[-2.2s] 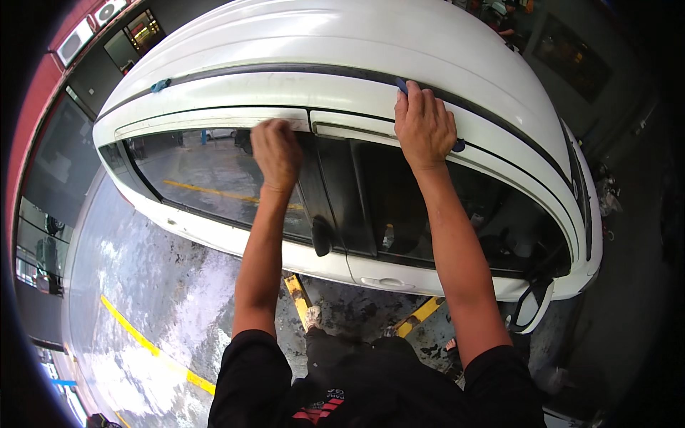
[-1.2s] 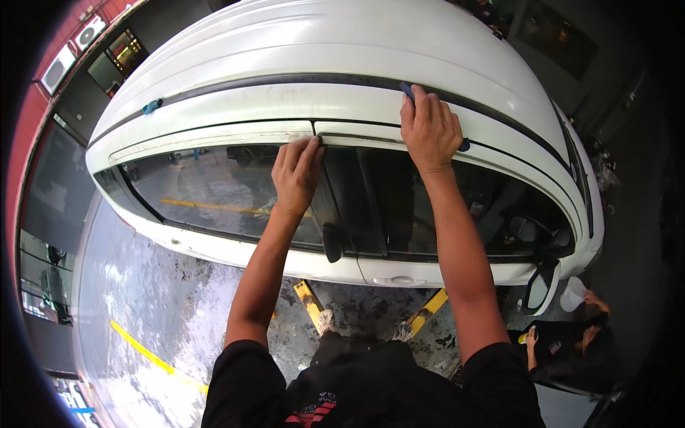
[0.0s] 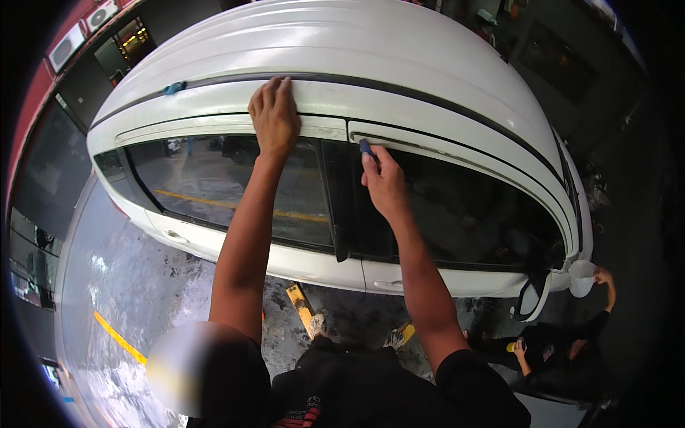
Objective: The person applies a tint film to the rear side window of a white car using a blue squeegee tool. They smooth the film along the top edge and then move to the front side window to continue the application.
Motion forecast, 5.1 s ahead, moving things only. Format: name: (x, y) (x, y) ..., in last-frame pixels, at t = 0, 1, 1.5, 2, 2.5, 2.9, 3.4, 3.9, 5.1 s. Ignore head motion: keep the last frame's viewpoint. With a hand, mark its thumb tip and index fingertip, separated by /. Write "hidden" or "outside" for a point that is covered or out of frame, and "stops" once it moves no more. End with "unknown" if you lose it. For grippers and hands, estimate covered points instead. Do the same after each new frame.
blue plastic scraper tool: (368, 153) (359, 159) (360, 157) (360, 140) (365, 143) (364, 139) (366, 137) (357, 140) (343, 195)
right hand: (364, 158)/(364, 154) (354, 161)/(355, 164) (358, 159)/(355, 169) (360, 139)/(369, 149) (366, 141)/(377, 150) (364, 141)/(378, 150) (367, 137)/(381, 148) (355, 140)/(360, 153) (364, 140)/(346, 153)

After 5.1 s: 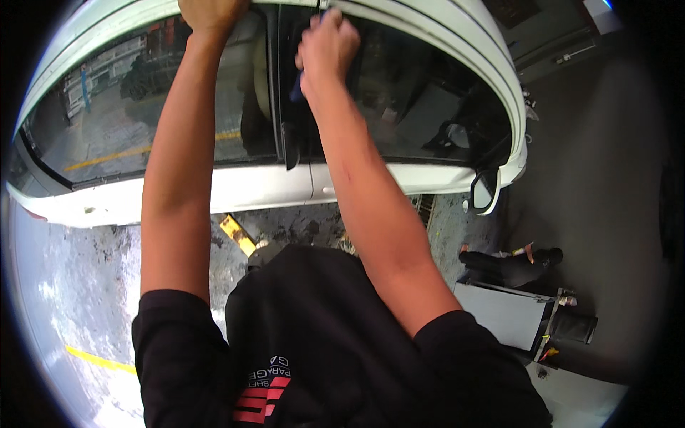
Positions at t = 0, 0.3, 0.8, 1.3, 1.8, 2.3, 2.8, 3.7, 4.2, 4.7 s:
blue plastic scraper tool: (302, 77) (370, 153) (376, 194) (368, 189) (351, 164) (353, 174) (364, 171) (342, 59) (322, 20) (292, 42)
left hand: outside outside (310, 5)/outside outside outside (303, 3)/outside (305, 3)/outside outside outside outside
right hand: (335, 9)/(307, 25) (382, 102)/(369, 117) (381, 159)/(371, 173) (369, 154)/(359, 169) (350, 148)/(344, 163) (351, 167)/(345, 179) (360, 166)/(353, 177) (340, 58)/(326, 67) (317, 22)/(308, 34) (330, 0)/(309, 5)

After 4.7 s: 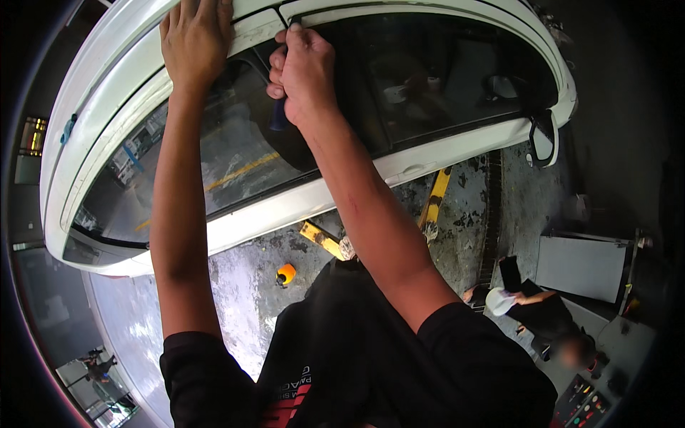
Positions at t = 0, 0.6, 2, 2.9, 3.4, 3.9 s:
blue plastic scraper tool: (283, 80) (296, 68) (283, 29) (283, 33) (281, 29) (287, 31)
left hand: outside (263, 36)/(262, 36) (284, 32)/(277, 46) (277, 37)/(267, 42) (277, 33)/(267, 47) (283, 30)/(269, 41)
right hand: (294, 25)/(277, 39) (318, 21)/(293, 27) outside stops

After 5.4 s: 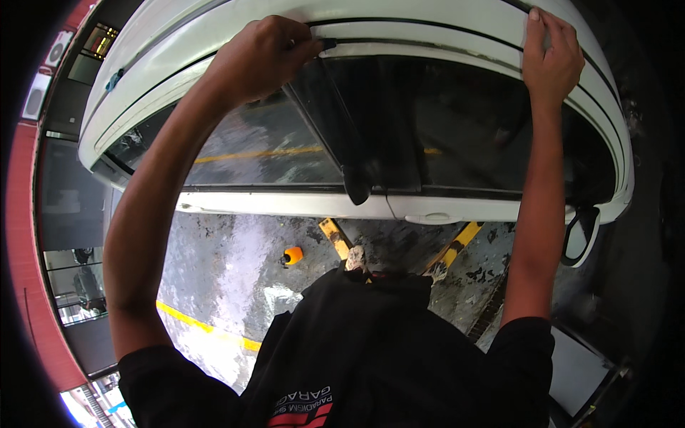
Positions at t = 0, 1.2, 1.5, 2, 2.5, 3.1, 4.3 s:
blue plastic scraper tool: (324, 45) (356, 36) (316, 46) (324, 45) (319, 49) (327, 45) (329, 45)
left hand: (317, 45)/(307, 50) (344, 36)/(330, 40) (309, 50)/(296, 57) (325, 46)/(313, 46) (313, 53)/(300, 61) (321, 49)/(313, 48) (324, 45)/(313, 48)

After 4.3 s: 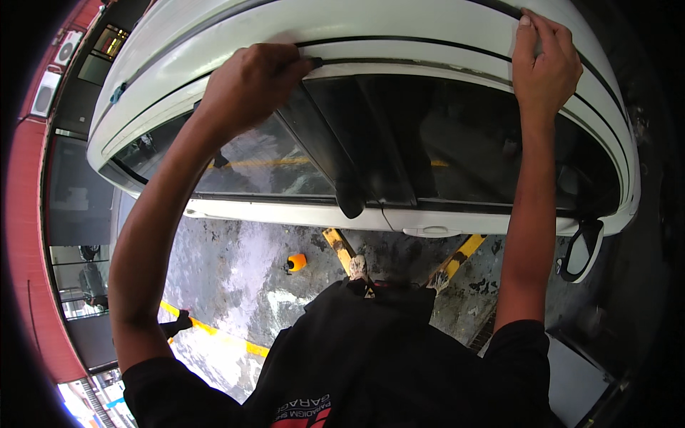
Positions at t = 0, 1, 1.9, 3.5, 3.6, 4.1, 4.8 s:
blue plastic scraper tool: (312, 63) (334, 62) (347, 59) (320, 55) (315, 53) (407, 68) (322, 61)
left hand: (306, 64)/(298, 66) (327, 65)/(319, 64) (336, 62)/(325, 64) (327, 59)/(316, 64) (311, 59)/(300, 64) (399, 84)/(379, 84) (318, 63)/(308, 71)

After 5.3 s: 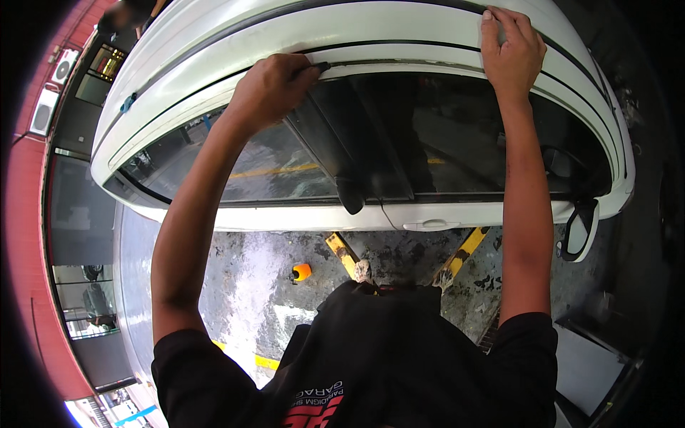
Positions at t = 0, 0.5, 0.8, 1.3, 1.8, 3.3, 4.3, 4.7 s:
blue plastic scraper tool: (320, 67) (339, 69) (317, 69) (336, 62) (337, 71) (332, 67) (331, 64) (364, 69)
left hand: (316, 72)/(310, 74) (329, 71)/(322, 76) (315, 74)/(307, 77) (327, 67)/(317, 72) (333, 71)/(322, 75) (330, 72)/(320, 77) (327, 70)/(318, 74) (358, 73)/(345, 76)

